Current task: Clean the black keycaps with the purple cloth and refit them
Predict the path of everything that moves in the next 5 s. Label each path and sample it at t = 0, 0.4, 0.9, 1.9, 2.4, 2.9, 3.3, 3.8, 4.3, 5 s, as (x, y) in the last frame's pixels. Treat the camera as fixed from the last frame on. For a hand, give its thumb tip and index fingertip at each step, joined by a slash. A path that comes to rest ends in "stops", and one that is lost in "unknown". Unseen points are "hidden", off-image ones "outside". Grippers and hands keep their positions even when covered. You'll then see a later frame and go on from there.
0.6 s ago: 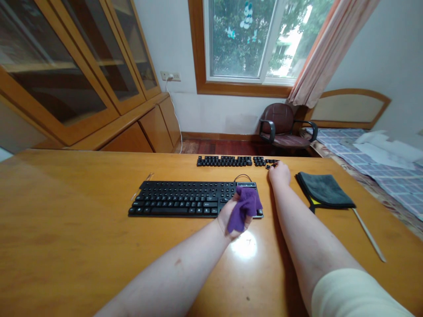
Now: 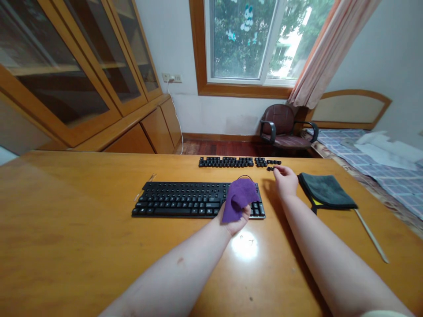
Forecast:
purple cloth: (239, 198) (240, 200) (245, 199) (246, 198) (246, 198) (245, 197) (245, 198) (245, 198) (245, 197) (248, 201)
black keycap: (274, 168) (245, 184) hidden hidden hidden hidden hidden hidden hidden hidden
left hand: (238, 189)/(242, 183) (241, 188)/(244, 183) (240, 188)/(244, 189) (239, 189)/(245, 189) (239, 189)/(246, 189) (239, 189)/(245, 191) (239, 189)/(245, 190) (239, 189)/(246, 190) (241, 188)/(244, 187) (247, 191)/(249, 191)
right hand: (275, 169)/(274, 167) (247, 189)/(242, 187) (270, 169)/(270, 164) (274, 168)/(274, 167) (270, 166)/(272, 166) (272, 166)/(272, 165) (272, 168)/(270, 164) (273, 166)/(270, 163) (280, 168)/(275, 165) (257, 200)/(255, 197)

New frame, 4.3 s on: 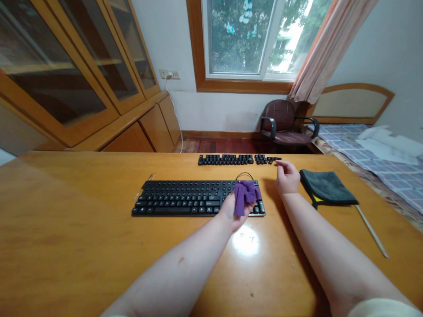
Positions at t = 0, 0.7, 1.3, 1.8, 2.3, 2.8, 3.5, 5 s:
purple cloth: (245, 195) (248, 199) (253, 201) (250, 204) (253, 206) (254, 205) (258, 207) (252, 205)
left hand: (241, 186)/(244, 185) (247, 189)/(249, 189) (254, 191)/(256, 194) (255, 193)/(259, 194) (258, 196)/(259, 193) (261, 198)/(258, 197) (263, 200)/(260, 199) (258, 197)/(257, 196)
right hand: (280, 166)/(275, 162) (257, 198)/(255, 195) (262, 200)/(261, 195) (256, 202)/(256, 195) (257, 200)/(255, 197) (258, 198)/(255, 194) (261, 196)/(258, 200) (255, 204)/(257, 193)

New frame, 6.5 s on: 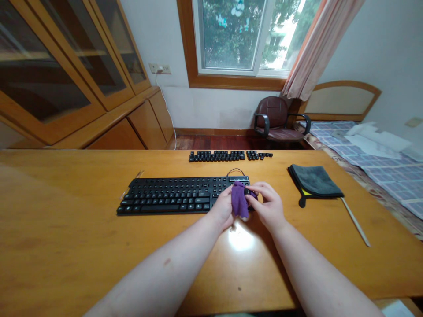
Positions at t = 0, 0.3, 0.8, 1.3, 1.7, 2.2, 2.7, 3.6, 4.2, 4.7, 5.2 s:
purple cloth: (241, 200) (256, 220) (259, 251) (257, 252) (257, 252) (257, 253) (256, 254) (262, 234) (252, 218) (239, 194) (233, 191)
black keycap: (247, 192) (263, 178) (244, 186) (239, 187) (239, 188) (239, 188) (238, 189) hidden hidden hidden hidden
black keycap: (261, 158) (261, 158) (261, 158) (261, 158) (261, 158) (261, 158) (261, 158) (261, 158) (260, 158) (263, 156) (233, 183)
left hand: (245, 190)/(244, 188) (256, 215)/(261, 212) (257, 235)/(256, 235) (257, 236)/(255, 236) (257, 237)/(255, 236) (257, 237)/(255, 236) (257, 237)/(254, 236) (255, 228)/(266, 226) (252, 207)/(259, 209) (232, 184)/(248, 185) (237, 184)/(238, 179)
right hand: (248, 196)/(246, 189) (262, 183)/(264, 178) (244, 188)/(243, 184) (241, 190)/(238, 186) (241, 190)/(238, 187) (242, 191)/(238, 187) (240, 191)/(238, 191) (266, 173)/(267, 169) (259, 161)/(262, 155) (262, 159)/(262, 157) (240, 193)/(235, 186)

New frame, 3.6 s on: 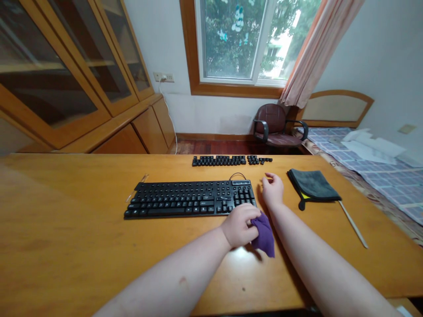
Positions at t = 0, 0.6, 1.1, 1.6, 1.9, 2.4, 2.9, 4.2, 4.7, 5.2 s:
purple cloth: (264, 234) (254, 219) (241, 196) (236, 193) (237, 193) (239, 190) (239, 194) (238, 198) stops
black keycap: (262, 163) (261, 162) (263, 160) (238, 185) (239, 184) hidden hidden hidden hidden hidden
left hand: (257, 228)/(267, 226) (254, 209)/(261, 211) (235, 187)/(250, 187) (239, 187)/(241, 182) (238, 186)/(239, 183) (239, 188)/(237, 182) (233, 184)/(232, 180) (236, 187)/(233, 189) (236, 185)/(235, 185) (238, 189)/(236, 186)
right hand: (266, 177)/(267, 173) (260, 165)/(262, 160) (262, 163)/(262, 161) (242, 195)/(237, 188) (243, 192)/(240, 181) (241, 188)/(242, 188) (246, 182)/(241, 184) (238, 190)/(236, 185) (239, 187)/(234, 187) (239, 186)/(234, 187)

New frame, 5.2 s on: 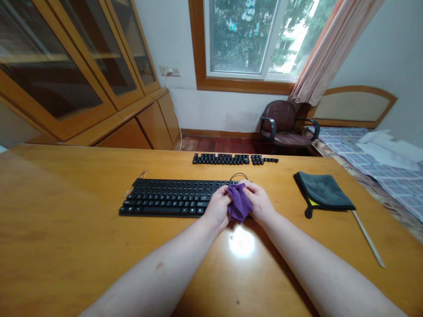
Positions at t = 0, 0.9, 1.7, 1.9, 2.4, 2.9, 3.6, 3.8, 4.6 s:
purple cloth: (239, 202) (234, 200) (235, 197) (233, 195) (231, 195) (247, 204) (263, 246) (263, 248) (263, 245)
black keycap: hidden hidden hidden (233, 186) (236, 188) (254, 176) (235, 190) stops
left hand: (239, 192)/(237, 188) (238, 189)/(235, 188) (236, 188)/(235, 187) (232, 184)/(230, 183) (233, 186)/(233, 183) (247, 202)/(250, 200) (260, 245)/(265, 244) (259, 246)/(265, 245) (258, 240)/(264, 239)
right hand: (240, 188)/(235, 189) (238, 194)/(234, 189) (241, 188)/(236, 188) (245, 186)/(242, 181) (239, 192)/(237, 185) (252, 180)/(252, 174) (236, 194)/(235, 192) (236, 195)/(235, 193) (236, 191)/(237, 193)

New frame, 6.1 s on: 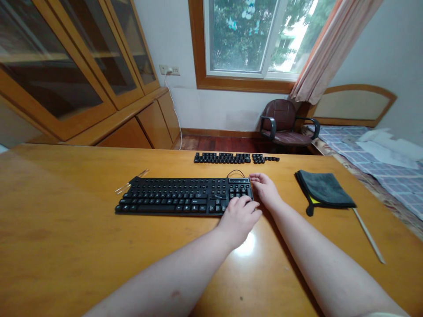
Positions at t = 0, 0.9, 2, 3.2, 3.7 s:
purple cloth: hidden hidden hidden (263, 239) (252, 232)
black keyboard: (186, 196) (189, 198) (193, 195) (202, 191) (202, 191)
left hand: (255, 218)/(260, 214) (256, 222)/(262, 219) (253, 224)/(260, 222) (262, 227)/(265, 228) (260, 209)/(259, 211)
right hand: (252, 183)/(250, 176) (271, 183)/(264, 180) (250, 182)/(249, 178) (272, 168)/(272, 166) (266, 166)/(265, 159)

